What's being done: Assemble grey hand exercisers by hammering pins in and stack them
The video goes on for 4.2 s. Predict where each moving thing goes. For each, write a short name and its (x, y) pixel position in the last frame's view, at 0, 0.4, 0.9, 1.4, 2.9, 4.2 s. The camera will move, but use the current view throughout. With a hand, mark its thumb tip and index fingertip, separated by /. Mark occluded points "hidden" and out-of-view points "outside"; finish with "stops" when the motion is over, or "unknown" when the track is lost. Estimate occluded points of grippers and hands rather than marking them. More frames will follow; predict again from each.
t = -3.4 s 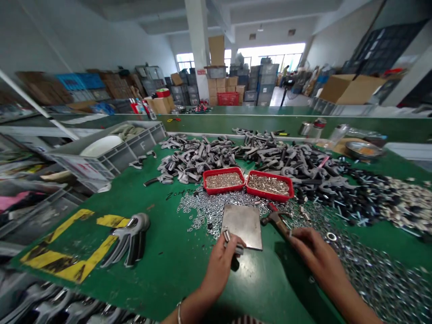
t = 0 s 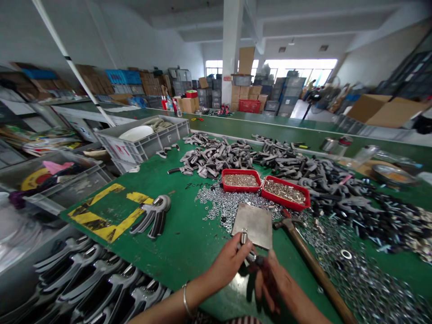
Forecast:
wooden-handled claw hammer: (309, 258) (309, 258) (309, 258) (309, 258) (300, 242) (291, 234)
grey hand exerciser: (249, 255) (251, 260) (251, 257) (254, 262) (248, 224) (251, 228)
left hand: (251, 242)/(253, 250) (252, 250)/(251, 255) (252, 244)/(252, 249) (258, 251)/(260, 253) (287, 194)/(285, 190) (258, 217)/(253, 217)
right hand: (266, 257)/(255, 281) (258, 256)/(252, 289) (256, 265)/(254, 272) (263, 255)/(257, 278) (309, 263)/(302, 250) (294, 240)/(290, 236)

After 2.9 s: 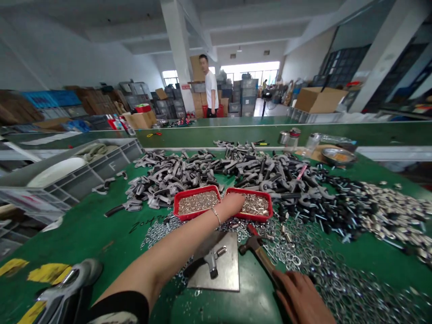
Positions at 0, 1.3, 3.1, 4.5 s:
wooden-handled claw hammer: (268, 265) (254, 262) hidden (242, 290)
grey hand exerciser: (208, 261) (212, 265) (237, 248) (210, 316)
left hand: (248, 206)/(246, 201) (216, 250)/(212, 251) (248, 175)/(252, 170) outside/(211, 310)
right hand: (280, 292)/(271, 276) (253, 277)/(255, 264) (247, 234)/(243, 237) (206, 323)/(202, 323)

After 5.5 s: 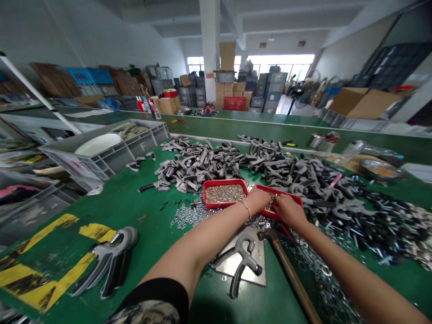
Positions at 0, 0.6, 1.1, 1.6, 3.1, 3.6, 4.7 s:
wooden-handled claw hammer: (287, 268) (287, 268) (287, 268) (287, 268) (285, 280) (330, 266) (314, 245)
red-handled awl: (288, 233) (288, 233) (288, 233) (288, 233) (288, 233) (288, 233) (260, 239)
right hand: (275, 205)/(273, 205) (266, 234)/(263, 234) (258, 237)/(260, 243) (257, 239)/(253, 243) (280, 278)/(274, 274) (322, 259)/(317, 266) (256, 237)/(257, 239)

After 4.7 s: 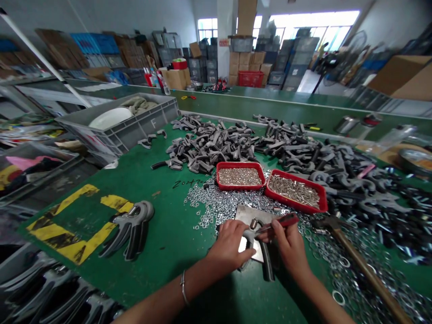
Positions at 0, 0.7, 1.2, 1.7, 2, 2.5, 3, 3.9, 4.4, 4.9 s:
wooden-handled claw hammer: (358, 261) (358, 261) (358, 261) (358, 261) (358, 261) (358, 261) (358, 261) (349, 249) (335, 261) (298, 258)
red-handled awl: (278, 224) (293, 239) stops
left hand: (253, 252)/(251, 230) (249, 219)/(249, 209) (227, 173)/(228, 175) (235, 189)/(237, 190) (254, 233)/(254, 235) (260, 236)/(256, 236) (255, 238)/(255, 236) (238, 178)/(235, 173) (234, 175)/(237, 175) (228, 214)/(228, 212)
right hand: (274, 222)/(274, 224) (290, 213)/(293, 215) (245, 179)/(247, 178) (244, 178)/(245, 173) (247, 173)/(249, 170) (282, 237)/(279, 245) (262, 235)/(261, 239) (323, 253)/(321, 241) (356, 280)/(350, 268) (301, 274)/(290, 243)

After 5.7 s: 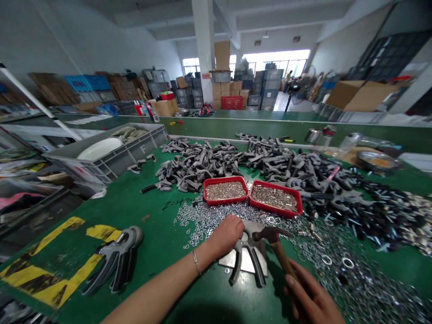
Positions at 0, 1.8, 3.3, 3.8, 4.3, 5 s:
wooden-handled claw hammer: (284, 261) (270, 269) stops
grey hand exerciser: (246, 251) (107, 256) stops
grey and black exerciser handle: hidden hidden hidden hidden (163, 185) (234, 276)
small metal spring: hidden hidden (249, 277) (254, 277) (257, 274) (261, 270)
left hand: (243, 229)/(243, 232) (106, 247)/(113, 232) (246, 276)/(247, 271) (225, 271)/(229, 259) (175, 188)/(173, 184) (241, 273)/(241, 261)
right hand: (291, 273)/(284, 255) (291, 263)/(284, 255) (253, 266)/(252, 273) (251, 281)/(250, 274) unknown

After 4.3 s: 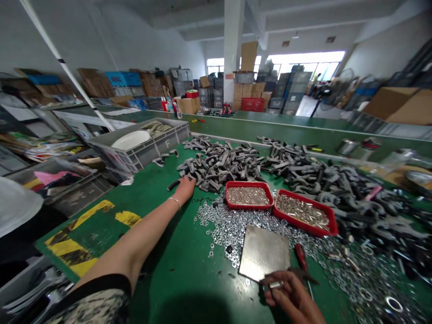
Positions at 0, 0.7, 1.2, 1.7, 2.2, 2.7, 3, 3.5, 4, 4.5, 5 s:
grey and black exerciser handle: (187, 182) (262, 294) outside (264, 275) (276, 293) (263, 267) (277, 275) (280, 287) (276, 298) (266, 296) (264, 304)
small metal spring: (291, 299) (296, 296) (288, 317) (263, 255) (272, 273) (255, 246) (266, 246) (268, 263) (267, 274) (260, 274) (260, 282)
left hand: (198, 186)/(196, 182) (272, 293)/(269, 279) (282, 321)/outside (271, 267)/(269, 271) (276, 285)/(277, 282) (267, 255)/(267, 258) (277, 257)/(275, 258) (278, 272)/(281, 275) (277, 286)/(277, 287) (271, 287)/(269, 289) (269, 294)/(267, 295)

